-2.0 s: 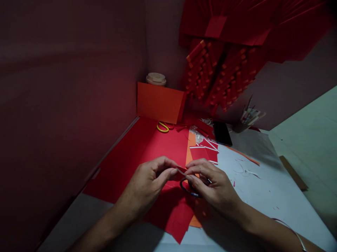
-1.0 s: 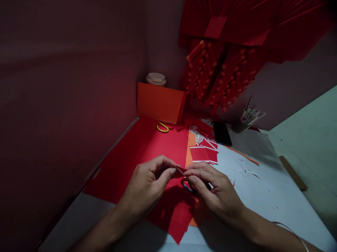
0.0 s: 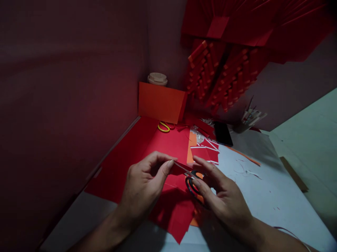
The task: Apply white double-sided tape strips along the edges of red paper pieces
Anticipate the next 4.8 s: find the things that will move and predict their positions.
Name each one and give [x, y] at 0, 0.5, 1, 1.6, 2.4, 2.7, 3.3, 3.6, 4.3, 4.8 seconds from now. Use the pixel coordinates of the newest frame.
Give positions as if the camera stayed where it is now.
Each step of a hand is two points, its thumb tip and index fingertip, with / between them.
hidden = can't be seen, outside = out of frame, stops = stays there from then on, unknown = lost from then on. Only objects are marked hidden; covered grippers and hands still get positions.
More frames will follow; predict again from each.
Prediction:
small red paper rectangle: [177, 169] [177, 168] [177, 169] [177, 172] [178, 179] [180, 188] [177, 199] [174, 198] [159, 186] [160, 179]
white double-sided tape roll: [197, 190] [196, 184] [198, 180] [199, 180] [201, 189] [200, 190] [199, 193] [197, 190] [188, 165] [183, 160]
left hand: [173, 162]/[176, 164] [171, 160]/[172, 164] [170, 159]/[171, 164] [171, 159]/[170, 166] [176, 165]/[173, 163] [182, 178]/[174, 176] [187, 189]/[185, 194] [186, 185]/[182, 188] [175, 167]/[170, 173] [169, 158]/[163, 165]
right hand: [196, 180]/[192, 160] [196, 173]/[195, 169] [194, 175]/[190, 181] [196, 172]/[192, 178] [198, 179]/[195, 184] [196, 186]/[193, 190] [194, 190]/[189, 194] [191, 186]/[185, 187] [204, 168]/[198, 163] [202, 183]/[193, 174]

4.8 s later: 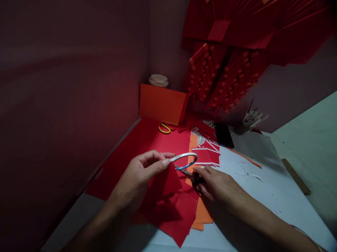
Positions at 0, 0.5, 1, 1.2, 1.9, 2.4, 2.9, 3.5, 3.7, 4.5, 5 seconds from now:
small red paper rectangle: [162, 181] [157, 170] [158, 173] [159, 172] [161, 174] [161, 174] [161, 174] [156, 170] [159, 173] [169, 189] [164, 168]
white double-sided tape roll: [184, 162] [174, 149] [175, 150] [177, 151] [178, 153] [179, 154] [179, 154] [170, 146] [174, 150] [192, 185] [188, 170]
black-handled scissors: [194, 178] [215, 184] [195, 181] [191, 179] [186, 184] [186, 184] [186, 184] [202, 171] [198, 173] [189, 171] [189, 171]
left hand: [171, 159]/[165, 167] [160, 149]/[158, 150] [161, 151]/[162, 149] [163, 152]/[163, 149] [164, 154]/[165, 152] [166, 154]/[166, 153] [165, 154]/[166, 153] [157, 149]/[158, 147] [162, 153]/[163, 151] [179, 169]/[177, 172] [164, 151]/[157, 157]
right hand: [203, 184]/[194, 176] [222, 184]/[206, 170] [200, 195]/[187, 175] [195, 194]/[183, 176] [188, 192]/[178, 178] [187, 192]/[178, 178] [187, 194]/[176, 179] [209, 178]/[199, 170] [206, 175]/[197, 173] [193, 187]/[187, 181] [188, 180]/[191, 172]

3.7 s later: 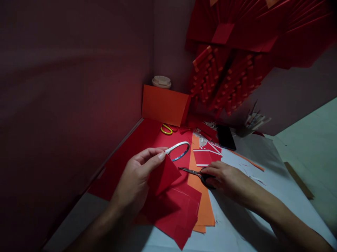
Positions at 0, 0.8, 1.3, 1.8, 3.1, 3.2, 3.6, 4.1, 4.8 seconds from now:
small red paper rectangle: [163, 174] [172, 190] [168, 169] [179, 168] [172, 173] [172, 174] [172, 175] [172, 177] [166, 169]
white double-sided tape roll: [178, 151] [195, 187] [191, 171] [187, 153] [187, 178] [187, 178] [187, 180] [186, 181] [176, 181]
black-handled scissors: [201, 175] [189, 172] stops
left hand: [166, 154]/[166, 152] [183, 170]/[181, 173] [168, 152]/[160, 158] [172, 160]/[169, 161] [174, 164]/[178, 161] [176, 164]/[179, 162] [176, 166]/[180, 162] [175, 167]/[180, 164] [163, 160]/[167, 159]
right hand: [209, 177]/[199, 174] [197, 188]/[191, 182] [192, 181]/[194, 173] [186, 161]/[190, 156] [179, 165]/[179, 167] [179, 164]/[179, 167] [178, 165]/[179, 167] [177, 166]/[179, 168] [176, 172]/[173, 173]

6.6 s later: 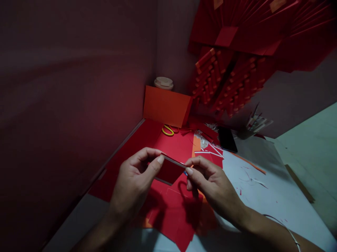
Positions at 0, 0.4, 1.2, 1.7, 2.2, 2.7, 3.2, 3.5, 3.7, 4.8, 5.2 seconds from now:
small red paper rectangle: [168, 170] [172, 180] [168, 190] [162, 179] [159, 172] [157, 169] [157, 169] [160, 171] [163, 172] [161, 171] [164, 174]
white double-sided tape roll: [192, 175] [190, 176] [191, 182] [185, 162] [178, 151] [174, 146] [174, 145] [177, 147] [180, 149] [175, 147] [181, 151]
black-handled scissors: hidden [194, 175] [194, 175] [194, 175] [199, 176] [202, 181] [196, 183] [192, 185] [191, 185] [201, 176] [199, 175]
left hand: [165, 157]/[164, 158] [176, 170]/[173, 172] [180, 176]/[177, 182] [170, 161]/[167, 168] [165, 152]/[161, 159] [160, 150]/[158, 154] [159, 150]/[159, 150] [163, 152]/[164, 151] [165, 154]/[166, 154] [163, 152]/[162, 153] [166, 154]/[167, 156]
right hand: [186, 168]/[184, 169] [184, 175]/[182, 177] [184, 178]/[176, 166] [203, 163]/[198, 161] [211, 180]/[203, 180] [204, 193]/[191, 174] [200, 196]/[185, 179] [196, 198]/[182, 181] [194, 196]/[180, 180] [203, 183]/[191, 170] [206, 179]/[199, 179]

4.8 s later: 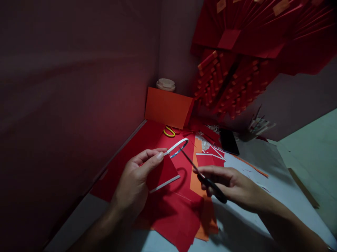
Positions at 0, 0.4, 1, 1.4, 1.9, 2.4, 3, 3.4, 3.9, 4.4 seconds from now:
small red paper rectangle: [163, 173] [166, 176] [179, 188] [190, 175] [209, 159] stops
white double-sided tape roll: [177, 148] [182, 153] [199, 182] [199, 172] [219, 147] [194, 183] stops
left hand: [165, 153]/[164, 154] [168, 155]/[168, 157] [187, 174]/[183, 179] [189, 175]/[188, 174] [174, 167]/[176, 159] [177, 172]/[178, 160] [178, 167]/[181, 162] [178, 163]/[183, 163] stops
right hand: [205, 186]/[192, 172] [208, 182]/[201, 181] [201, 180]/[190, 171] [199, 173]/[199, 177] [218, 157]/[216, 148] [208, 189]/[202, 180] [212, 185]/[207, 177] [211, 185]/[205, 176] [212, 182]/[207, 173] [212, 182]/[206, 173]

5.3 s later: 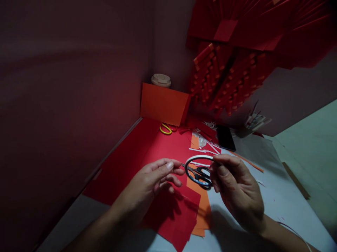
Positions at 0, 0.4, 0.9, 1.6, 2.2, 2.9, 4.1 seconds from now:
white double-sided tape roll: [200, 171] [202, 174] [196, 172] [185, 176] [182, 177] [183, 171] [184, 172]
left hand: [176, 163]/[183, 166] [181, 169]/[185, 174] [176, 167]/[176, 164] [182, 177]/[183, 178] [183, 177]/[181, 168] [181, 178]/[180, 175] [179, 180]/[179, 184]
right hand: [219, 168]/[214, 160] [223, 173]/[220, 163] [210, 169]/[202, 160] [191, 186]/[185, 169] [186, 187]/[184, 170] [183, 188]/[184, 174] [183, 187]/[182, 179]

